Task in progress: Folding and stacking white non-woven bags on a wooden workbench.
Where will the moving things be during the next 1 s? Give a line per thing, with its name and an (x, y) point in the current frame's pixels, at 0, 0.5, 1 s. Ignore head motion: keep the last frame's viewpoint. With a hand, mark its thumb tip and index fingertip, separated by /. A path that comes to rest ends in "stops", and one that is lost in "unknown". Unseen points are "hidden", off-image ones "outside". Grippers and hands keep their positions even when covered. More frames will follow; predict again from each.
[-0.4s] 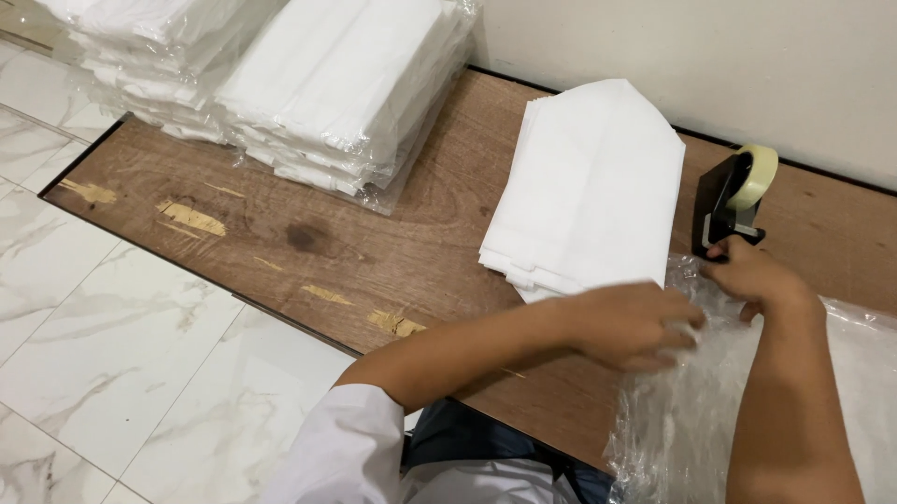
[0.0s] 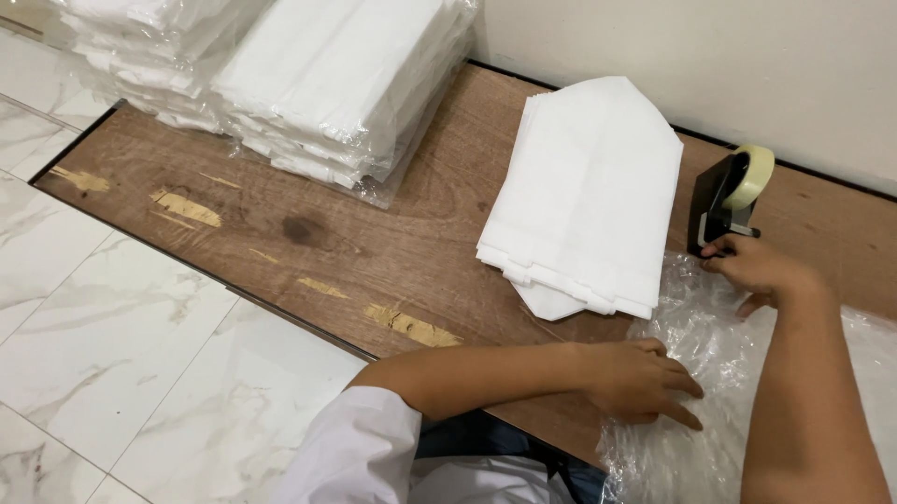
left hand: (656, 410)/(697, 425) (667, 394)/(693, 393) (665, 379)/(689, 390)
right hand: (705, 263)/(703, 258) (730, 307)/(741, 290) (692, 360)/(709, 315)

